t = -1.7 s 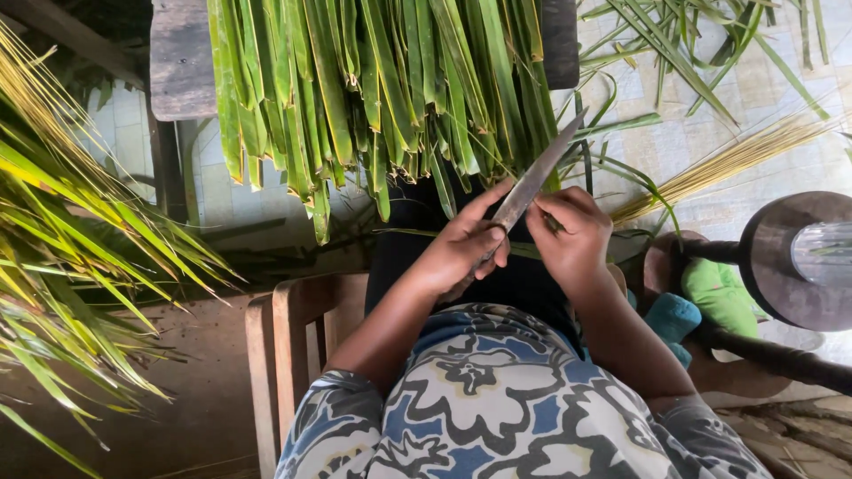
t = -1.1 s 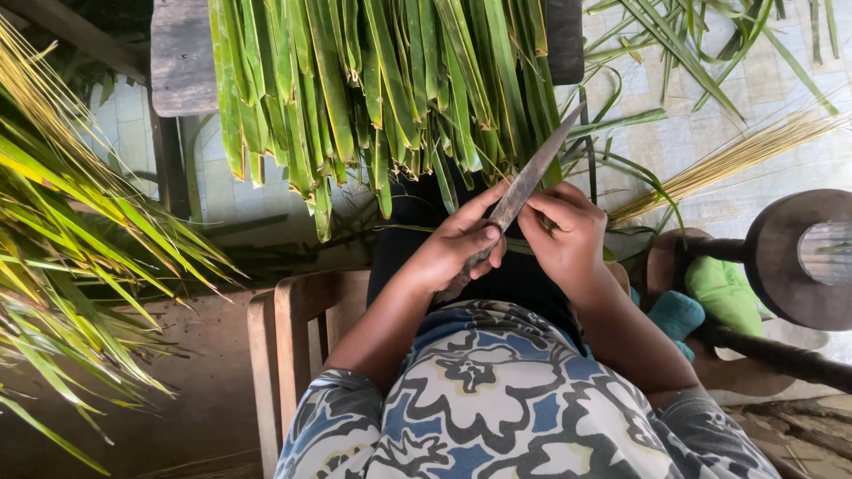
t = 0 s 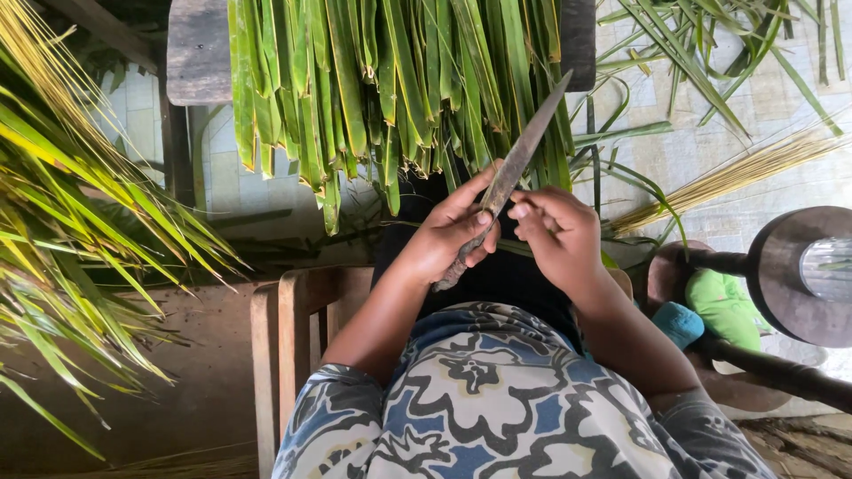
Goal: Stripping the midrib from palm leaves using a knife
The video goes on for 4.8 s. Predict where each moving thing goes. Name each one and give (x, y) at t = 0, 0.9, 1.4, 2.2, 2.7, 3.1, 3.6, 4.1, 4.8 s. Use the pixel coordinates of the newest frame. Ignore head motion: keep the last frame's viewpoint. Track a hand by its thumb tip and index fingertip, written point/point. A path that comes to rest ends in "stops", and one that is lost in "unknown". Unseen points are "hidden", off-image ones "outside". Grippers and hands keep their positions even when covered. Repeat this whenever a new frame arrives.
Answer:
long knife with worn handle: (505, 182) (489, 171) (481, 165) (452, 143) (437, 137) (428, 135) (414, 130) (478, 187) (503, 201)
thin palm leaf midrib: (506, 184) (495, 189) (492, 188) (481, 185) (485, 185) (487, 187) (491, 190) (532, 186) (508, 189)
left hand: (488, 217)/(495, 165) (473, 208)/(479, 152) (468, 199)/(472, 147) (443, 179)/(440, 125) (432, 171)/(426, 116) (426, 168)/(416, 113) (412, 165)/(399, 111) (467, 220)/(473, 182) (488, 234)/(499, 181)
right hand: (522, 205)/(513, 197) (519, 207)/(513, 204) (515, 211)/(510, 205) (519, 226)/(515, 220) (535, 232)/(530, 229) (548, 236)/(546, 243) (561, 237)/(560, 244) (546, 205)/(541, 207) (528, 205)/(519, 207)

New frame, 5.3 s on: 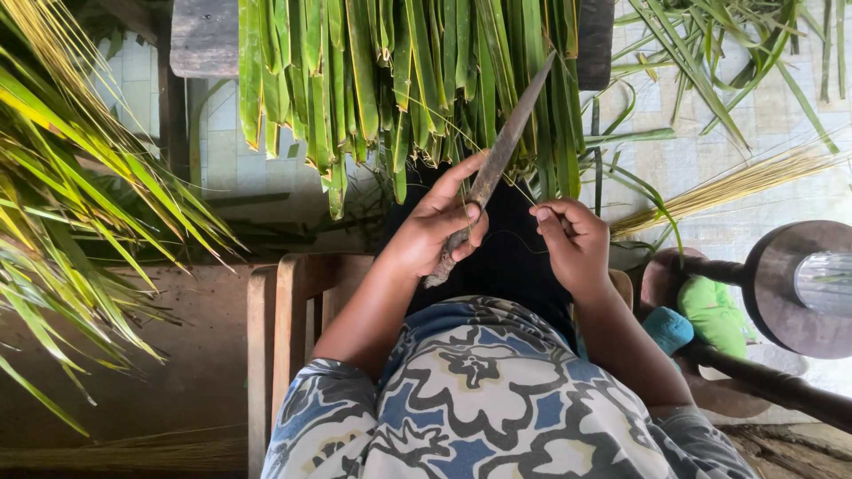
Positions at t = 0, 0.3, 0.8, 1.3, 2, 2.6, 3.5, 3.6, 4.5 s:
long knife with worn handle: (490, 170) (475, 162) (453, 151) (434, 147) (499, 173) (511, 190) (519, 184) (520, 185) (479, 153)
thin palm leaf midrib: (506, 178) (505, 180) (534, 175) (599, 156) (509, 184) (496, 161) (500, 133) (505, 133) (476, 132)
left hand: (476, 212)/(484, 154) (463, 205)/(467, 145) (445, 199)/(441, 135) (430, 192)/(423, 131) (479, 209)/(490, 158) (493, 224)/(508, 167) (503, 213)/(519, 156) (504, 215)/(518, 157) (474, 180)/(478, 122)
right hand: (543, 211)/(536, 210) (549, 213)/(542, 212) (585, 199)/(576, 201) (617, 188)/(607, 184) (520, 205)/(526, 194) (521, 182)/(515, 184) (544, 167)/(533, 176) (546, 168)/(537, 173) (546, 213)/(543, 204)

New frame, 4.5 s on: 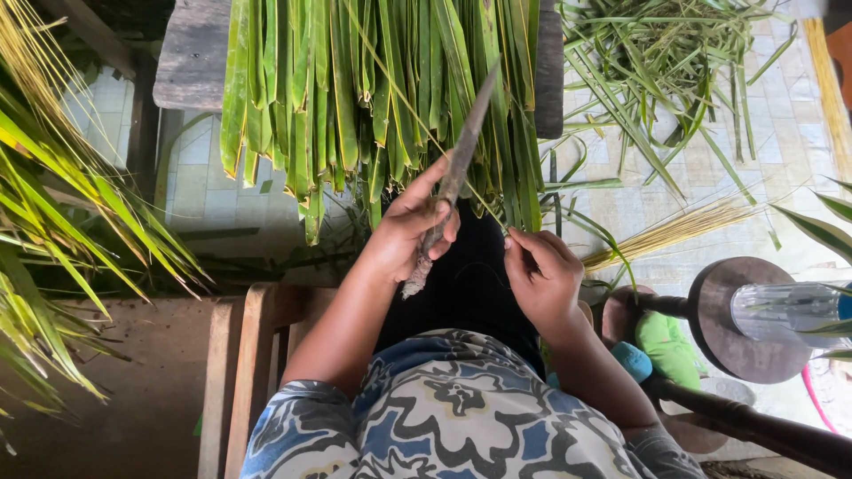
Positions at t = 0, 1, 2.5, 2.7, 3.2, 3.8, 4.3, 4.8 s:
long knife with worn handle: (453, 181) (483, 220) (464, 200) (454, 191) (434, 178) (469, 210) (465, 198) (482, 222)
thin palm leaf midrib: (450, 162) (445, 172) (445, 173) (438, 166) (423, 161) (478, 188) (456, 177) (463, 184)
left hand: (448, 204)/(451, 154) (471, 243)/(488, 194) (454, 225)/(459, 183) (445, 214)/(450, 175) (429, 203)/(429, 164) (458, 233)/(464, 191) (451, 225)/(461, 183) (467, 248)/(479, 199)
right hand: (512, 236)/(509, 227) (508, 205)/(490, 214) (493, 220)/(486, 231) (494, 223)/(486, 230) (496, 226)/(493, 235) (497, 214)/(500, 222) (491, 224)/(492, 217) (491, 214)/(486, 216)

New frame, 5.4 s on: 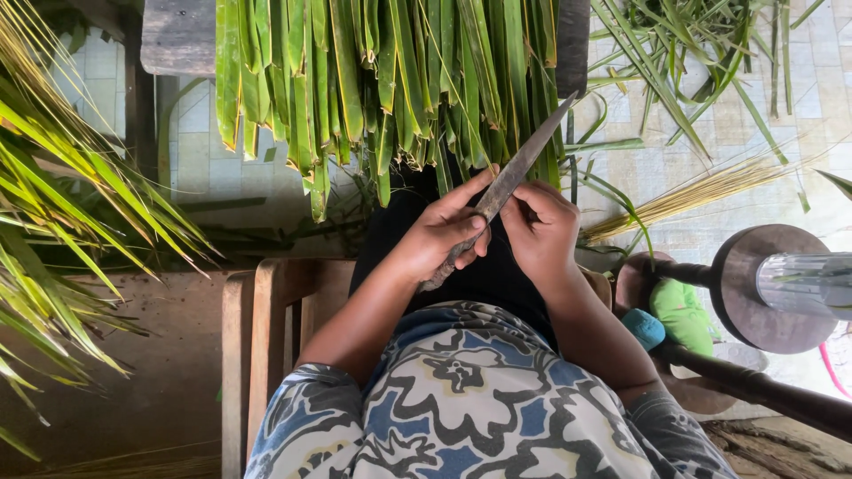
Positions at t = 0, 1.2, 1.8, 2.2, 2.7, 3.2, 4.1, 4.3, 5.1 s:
long knife with worn handle: (499, 193) (496, 206) (501, 210) (508, 214) (509, 203) (498, 207) (501, 206) (504, 206) (460, 171)
thin palm leaf midrib: (482, 153) (470, 167) (480, 172) (484, 175) (488, 175) (479, 172) (483, 172) (482, 171) (453, 162)
left hand: (482, 225)/(494, 170) (481, 232)/(495, 181) (483, 238)/(502, 188) (483, 243)/(506, 196) (482, 235)/(499, 184) (477, 232)/(487, 190) (482, 235)/(496, 189) (482, 233)/(495, 191) (449, 199)/(453, 157)
right hand: (506, 191)/(504, 193) (505, 197)/(501, 185) (509, 201)/(502, 211) (515, 213)/(523, 217) (510, 215)/(513, 222) (507, 216)/(509, 213) (509, 215)/(507, 215) (512, 214)/(509, 213) (509, 236)/(508, 228)

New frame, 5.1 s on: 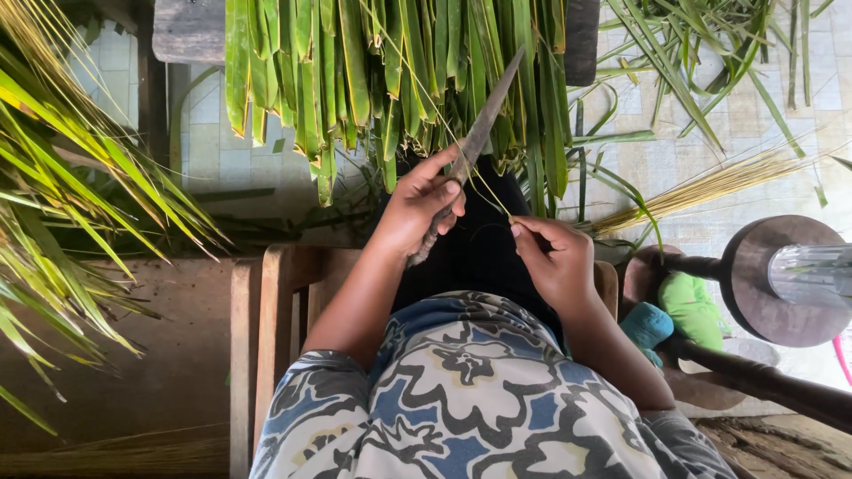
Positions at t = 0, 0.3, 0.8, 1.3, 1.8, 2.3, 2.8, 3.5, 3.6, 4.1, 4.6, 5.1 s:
long knife with worn handle: (466, 158) (437, 147) (478, 176) (500, 202) (502, 191) (473, 168) (451, 159) (502, 202) (505, 204) (491, 193) (461, 158) (483, 188)
thin palm leaf midrib: (459, 149) (454, 139) (463, 150) (474, 152) (479, 152) (463, 145) (456, 147) (477, 160) (475, 165) (479, 167) (460, 160) (469, 163)
left hand: (455, 187)/(460, 144) (432, 175)/(434, 130) (463, 205)/(474, 159) (485, 229)/(501, 182) (483, 220)/(494, 171) (463, 196)/(467, 152) (448, 183)/(448, 138) (481, 232)/(503, 182) (479, 235)/(503, 187) (473, 220)/(489, 174) (447, 193)/(453, 144) (469, 214)/(483, 164)
right hand: (515, 223)/(514, 215) (524, 225)/(519, 220) (516, 205)/(512, 196) (517, 193)/(511, 194) (513, 199)/(509, 201) (508, 211)/(502, 203) (515, 219)/(509, 208) (510, 198)/(507, 217) (509, 199)/(511, 217) (506, 204)/(496, 214) (501, 220)/(493, 226) (498, 208)/(487, 206)

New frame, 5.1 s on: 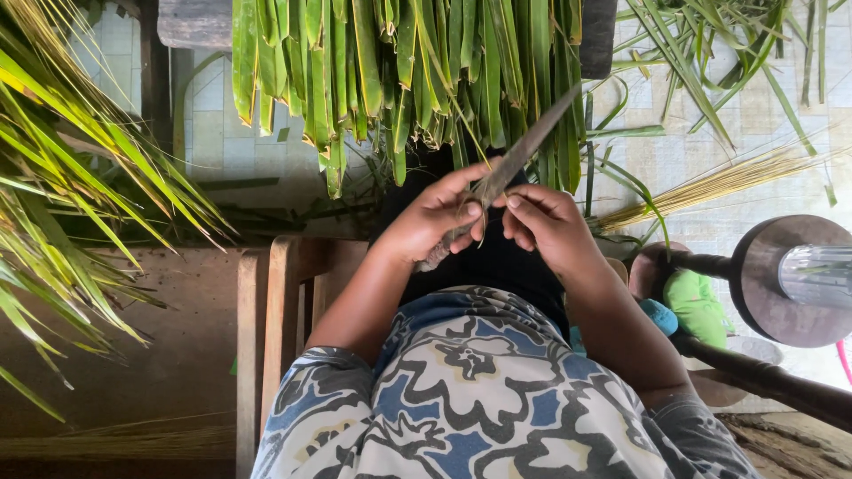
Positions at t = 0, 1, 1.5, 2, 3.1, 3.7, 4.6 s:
long knife with worn handle: (497, 181) (508, 192) (506, 184) (488, 160) (478, 158) (505, 199) (502, 162)
left hand: (481, 208)/(497, 156) (493, 222)/(506, 166) (488, 211)/(499, 161) (471, 193)/(480, 146) (463, 191)/(472, 144) (485, 227)/(505, 174) (483, 199)/(490, 152)
right hand: (510, 201)/(499, 199) (523, 184)/(511, 181) (516, 195)/(511, 194) (508, 206)/(506, 192) (507, 203)/(503, 191) (517, 191)/(516, 186) (513, 196)/(513, 189)

